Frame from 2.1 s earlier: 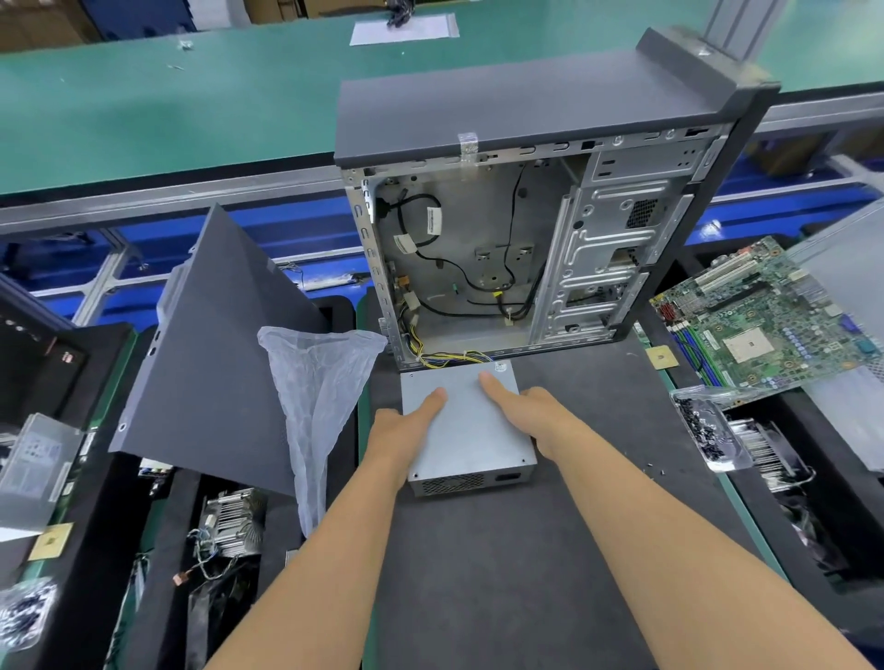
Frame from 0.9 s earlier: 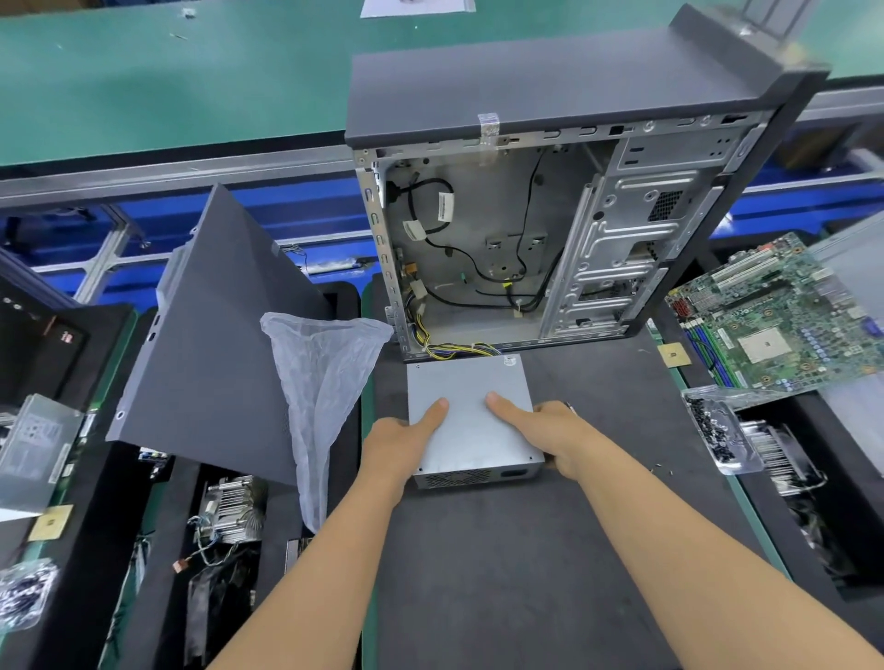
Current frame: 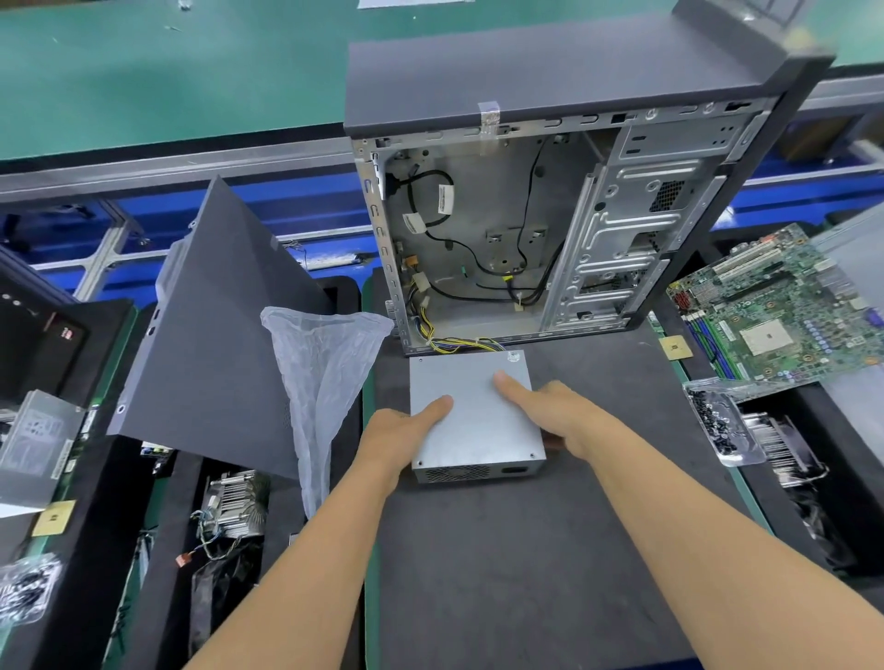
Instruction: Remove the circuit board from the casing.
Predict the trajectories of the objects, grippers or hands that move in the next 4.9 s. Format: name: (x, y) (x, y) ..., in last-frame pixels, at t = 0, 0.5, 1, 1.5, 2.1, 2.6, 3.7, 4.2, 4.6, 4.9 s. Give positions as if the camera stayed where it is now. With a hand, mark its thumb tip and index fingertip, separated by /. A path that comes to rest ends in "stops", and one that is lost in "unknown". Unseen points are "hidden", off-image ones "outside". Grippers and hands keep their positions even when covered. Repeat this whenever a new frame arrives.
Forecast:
power supply unit with circuit board and cables: (475, 427) (474, 427) (472, 425) (475, 424) (488, 434) (481, 435) (487, 441) (483, 448) stops
gray metal power supply cover: (475, 410) (474, 412) (472, 413) (476, 409) (488, 423) (480, 424) (486, 430) stops
left hand: (450, 399)/(430, 432) (461, 374)/(437, 392) (460, 368)/(432, 387) (481, 387)/(432, 333) (484, 396)/(447, 371) (474, 421)/(452, 439) (479, 424)/(431, 427) (477, 424)/(428, 421) (475, 419)/(419, 417) (477, 414)/(424, 415)
right hand: (492, 371)/(509, 408) (474, 360)/(509, 383) (473, 356)/(502, 379) (499, 376)/(508, 412) (521, 416)/(536, 409) (492, 382)/(527, 405) (509, 396)/(535, 422) (485, 407)/(515, 417) (484, 402)/(522, 412) (488, 398)/(534, 408)

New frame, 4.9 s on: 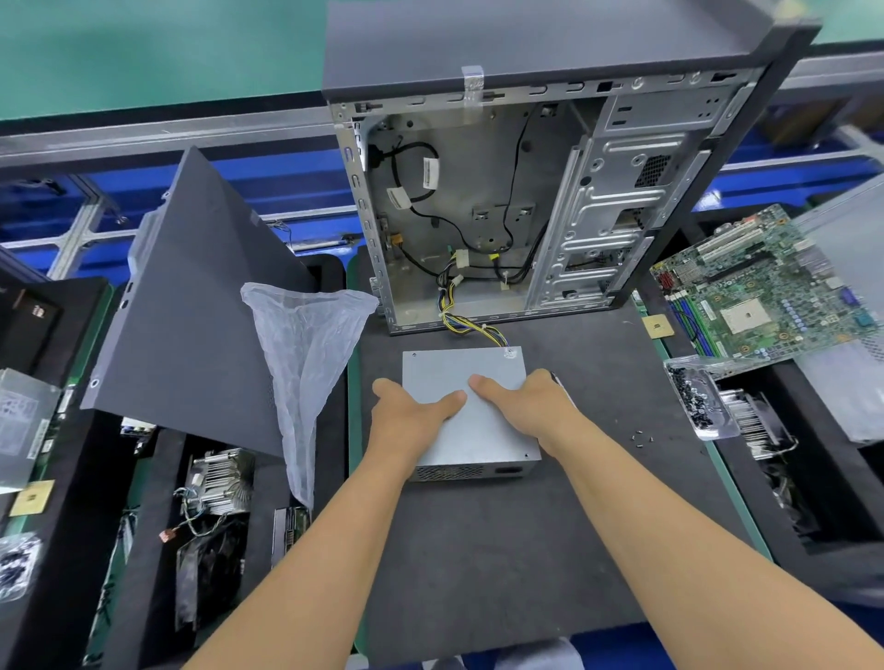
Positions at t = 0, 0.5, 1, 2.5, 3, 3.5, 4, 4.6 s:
power supply unit with circuit board and cables: (470, 424) (467, 425) (463, 424) (453, 418) (470, 435) stops
left hand: (462, 390)/(409, 392) (433, 445)/(409, 396) (436, 479)/(406, 398) (389, 380)/(357, 378) (442, 398)/(418, 416) (457, 398)/(427, 413) (466, 406)/(417, 406) (471, 405)/(429, 408)
right hand: (472, 375)/(519, 385) (475, 493)/(441, 355) (478, 474)/(429, 360) (506, 351)/(549, 330) (499, 405)/(513, 421) (495, 400)/(507, 438) (492, 397)/(511, 424) (495, 397)/(512, 433)

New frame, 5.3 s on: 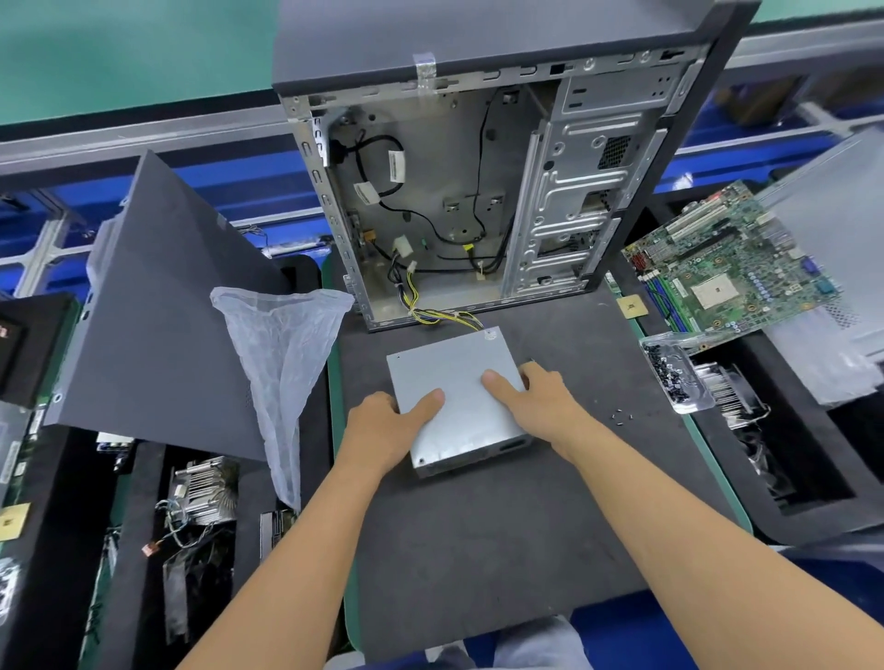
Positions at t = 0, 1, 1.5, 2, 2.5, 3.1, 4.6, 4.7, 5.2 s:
power supply unit with circuit board and cables: (460, 410) (469, 408) (469, 404) (468, 404) (471, 404) (471, 404) (468, 395) stops
gray metal power supply cover: (457, 395) (470, 394) (470, 389) (470, 388) (473, 390) (473, 391) (467, 378) stops
orange and black screwdriver: (581, 427) (581, 427) (581, 427) (581, 427) (580, 425) (601, 453) (586, 471) (589, 473) (584, 487)
left hand: (439, 389)/(405, 421) (479, 456)/(476, 353) (484, 441)/(480, 344) (480, 441)/(480, 344) (489, 453)/(484, 334) (491, 447)/(479, 344) (500, 411)/(471, 331) (502, 414)/(471, 333) (453, 358)/(424, 329)
right hand: (485, 369)/(505, 384) (439, 471)/(550, 411) (446, 448)/(556, 395) (447, 451)/(549, 391) (583, 450)/(614, 431) (599, 475)/(602, 470) (605, 472)/(579, 485) (601, 479)/(586, 475) (596, 490)/(579, 503)

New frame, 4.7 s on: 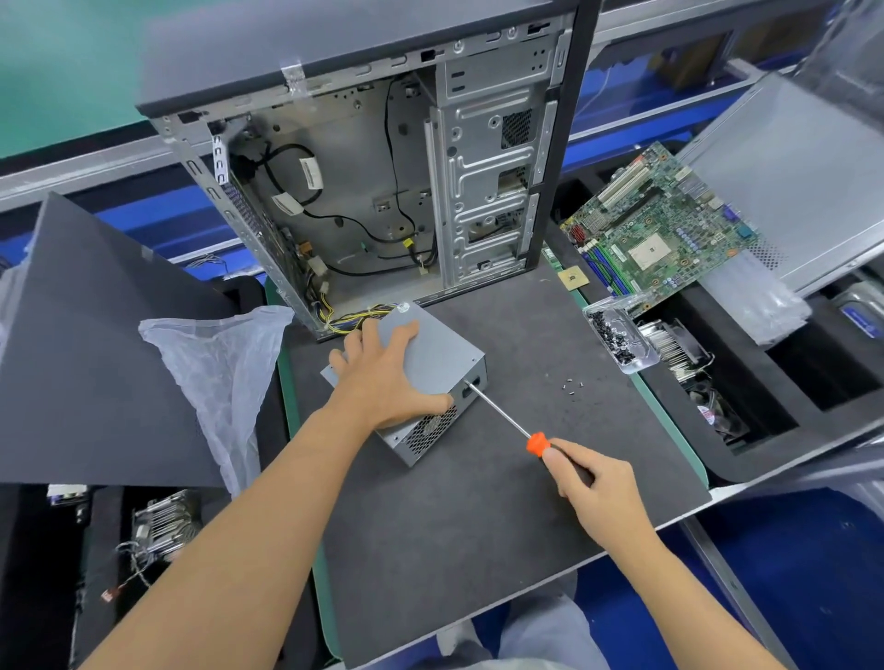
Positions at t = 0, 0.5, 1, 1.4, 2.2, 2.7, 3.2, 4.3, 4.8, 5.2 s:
power supply unit with circuit board and cables: (416, 388) (420, 388) (419, 388) (417, 384) (421, 375) (426, 371) (427, 373) (424, 373) (426, 376) (438, 377)
orange and black screwdriver: (539, 445) (535, 460) (529, 466) (508, 458) (502, 439) (539, 429) (527, 352) (514, 326) (518, 327) (534, 315)
left hand: (448, 402)/(413, 327) (396, 354)/(367, 331) (372, 338)/(374, 335) (373, 344)/(362, 332) (369, 337)/(368, 332) (384, 345)/(369, 339) (440, 447)/(467, 307) (429, 432)/(503, 332) (433, 430)/(503, 323) (441, 430)/(498, 309)
right hand: (547, 449)/(536, 448) (547, 460)/(535, 476) (545, 462)/(530, 484) (523, 459)/(510, 467) (523, 434)/(503, 467) (546, 442)/(543, 442) (480, 383)/(498, 381) (467, 384)/(462, 366) (475, 393)/(470, 369) (493, 366)/(494, 348)

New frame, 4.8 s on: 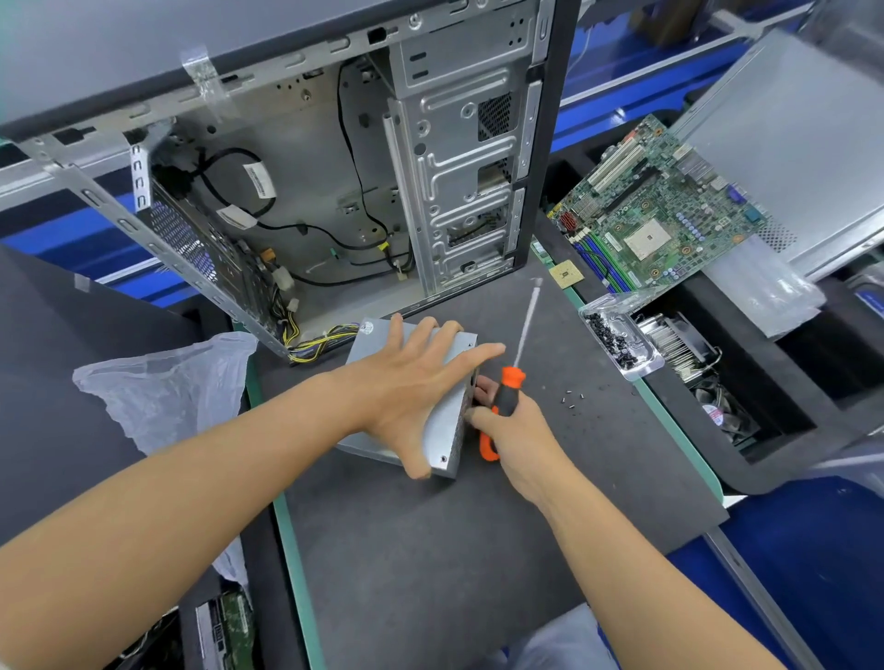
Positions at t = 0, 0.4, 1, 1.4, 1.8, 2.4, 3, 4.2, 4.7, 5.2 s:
power supply unit with circuit board and cables: (412, 401) (424, 402) (418, 451) (415, 451) (415, 452) (381, 430) (364, 417) (350, 419) (349, 423) (357, 449)
gray metal power supply cover: (407, 392) (410, 393) (417, 447) (414, 445) (416, 445) (395, 432) (393, 454) (392, 458) (392, 445) (408, 480)
orange and black screwdriver: (512, 378) (531, 376) (503, 423) (431, 485) stops
left hand: (422, 470)/(494, 341) (430, 473)/(487, 329) (400, 541)/(498, 415) (356, 458)/(302, 462) (385, 441)/(356, 452) (384, 417)/(320, 420) (334, 424)/(326, 398) (337, 416)/(326, 409) (328, 391)/(319, 397) (369, 436)/(368, 426)
right hand: (467, 417)/(460, 391) (485, 389)/(485, 364) (507, 410)/(532, 424) (501, 378)/(503, 391) (390, 406)/(445, 399) (397, 413)/(427, 358) (398, 454)/(433, 374) (412, 429)/(429, 353) (409, 359)/(421, 361) (411, 431)/(410, 374)

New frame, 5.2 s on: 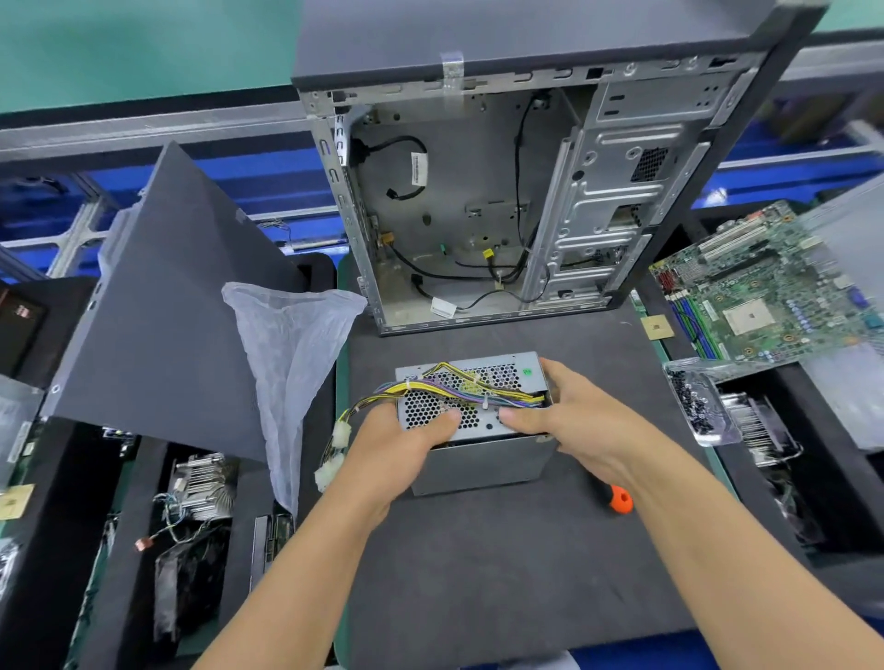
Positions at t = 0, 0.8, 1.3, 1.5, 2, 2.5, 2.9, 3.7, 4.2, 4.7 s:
power supply unit with circuit board and cables: (472, 412) (478, 414) (479, 415) (476, 410) (475, 386) (477, 416) (505, 441) stops
gray metal power supply cover: (479, 464) (484, 468) (477, 471) (475, 469) (470, 429) (467, 396) (469, 379) (507, 355) (571, 404) (660, 351)
left hand: (457, 413)/(458, 404) (449, 396)/(435, 400) (432, 457)/(414, 423) (417, 462)/(409, 463) (413, 392)/(427, 392) (411, 367)/(410, 410) (407, 348)/(396, 390) (372, 304)/(445, 311) (505, 371)/(503, 302) (572, 437)/(546, 361)
right hand: (496, 420)/(503, 371) (506, 392)/(509, 373) (497, 486)/(533, 380) (491, 487)/(531, 385) (493, 433)/(512, 381) (489, 364)/(514, 411) (493, 346)/(523, 387) (683, 298)/(578, 282) (636, 380)/(631, 395) (769, 348)/(749, 314)

